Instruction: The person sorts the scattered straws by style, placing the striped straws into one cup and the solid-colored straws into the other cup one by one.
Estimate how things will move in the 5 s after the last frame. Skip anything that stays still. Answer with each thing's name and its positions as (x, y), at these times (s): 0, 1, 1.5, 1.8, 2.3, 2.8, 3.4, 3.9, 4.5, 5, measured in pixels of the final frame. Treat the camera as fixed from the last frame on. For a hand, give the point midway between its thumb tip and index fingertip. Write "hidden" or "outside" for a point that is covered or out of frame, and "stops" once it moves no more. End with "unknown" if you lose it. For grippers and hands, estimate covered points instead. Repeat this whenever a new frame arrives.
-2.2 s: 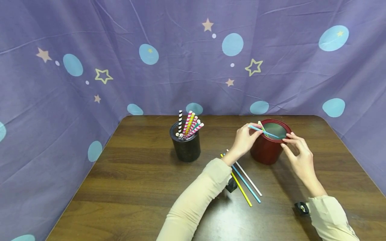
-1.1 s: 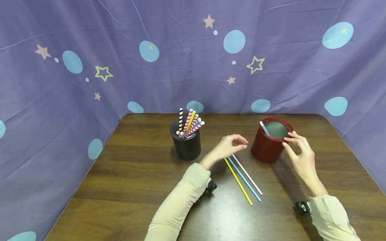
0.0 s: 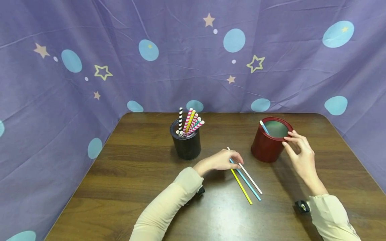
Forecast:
yellow straw: (236, 178) (236, 178) (234, 179) (234, 179) (234, 179) (234, 179) (233, 177) (237, 172) (241, 165) (245, 156)
left hand: (236, 166) (232, 175) (230, 177) (230, 178) (229, 180) (229, 180) (229, 178) (232, 172) (236, 165) (240, 156)

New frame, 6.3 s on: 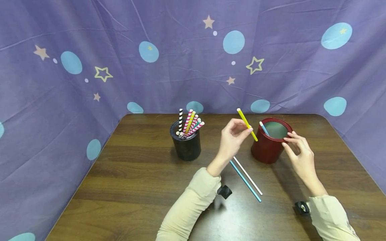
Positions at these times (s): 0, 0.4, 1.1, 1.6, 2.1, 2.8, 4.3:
yellow straw: (248, 125) (253, 121) (260, 121) (263, 125) (265, 131) (276, 136) (276, 136)
left hand: (245, 127) (250, 123) (256, 122) (259, 126) (259, 131) (257, 132) (240, 166)

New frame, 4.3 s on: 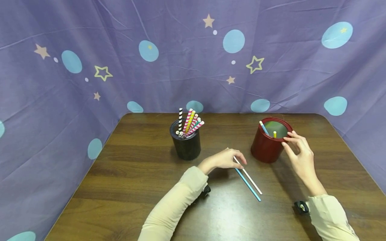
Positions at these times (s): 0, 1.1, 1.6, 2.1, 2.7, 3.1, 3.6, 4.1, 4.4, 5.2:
blue straw: (242, 176) (242, 176) (242, 177) (242, 177) (241, 170) (243, 165) (245, 160) (247, 149) (247, 143) (246, 128)
left hand: (239, 166) (235, 174) (235, 175) (234, 175) (234, 169) (236, 164) (238, 159) (240, 151) (241, 146) (243, 132)

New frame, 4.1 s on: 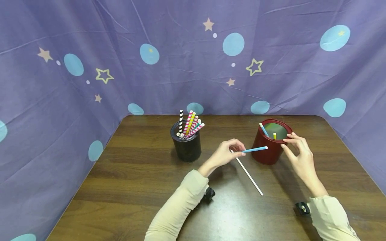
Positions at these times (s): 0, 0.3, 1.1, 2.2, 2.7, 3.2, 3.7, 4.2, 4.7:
blue straw: (247, 151) (247, 145) (246, 130) (255, 121) (260, 124) (263, 127) (267, 134) (281, 137) (281, 137)
left hand: (240, 152) (241, 147) (243, 133) (254, 124) (257, 125) (259, 127) (261, 134) (256, 143) (252, 151)

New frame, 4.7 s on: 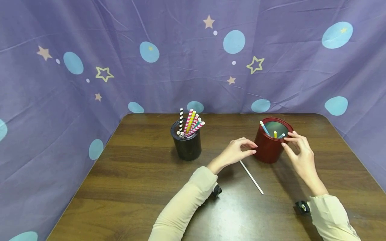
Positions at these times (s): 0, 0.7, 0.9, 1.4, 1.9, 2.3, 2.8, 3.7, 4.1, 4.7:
white straw: (247, 170) (247, 170) (247, 170) (247, 170) (247, 170) (246, 169) (245, 170) (249, 166) (251, 163) (251, 157)
left hand: (252, 149) (246, 160) (245, 163) (243, 166) (242, 169) (241, 170) (240, 170) (244, 167) (247, 164) (247, 157)

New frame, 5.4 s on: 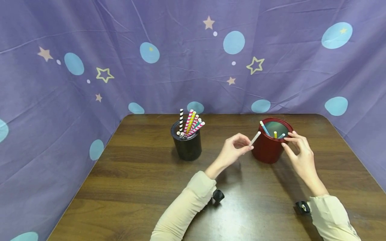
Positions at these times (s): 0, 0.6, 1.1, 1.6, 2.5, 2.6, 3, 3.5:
white straw: (252, 142) (249, 130) (251, 121) (257, 119) (266, 127) (267, 128) (280, 135) (280, 135)
left hand: (246, 145) (246, 132) (248, 123) (254, 120) (263, 129) (264, 130) (262, 133) unknown

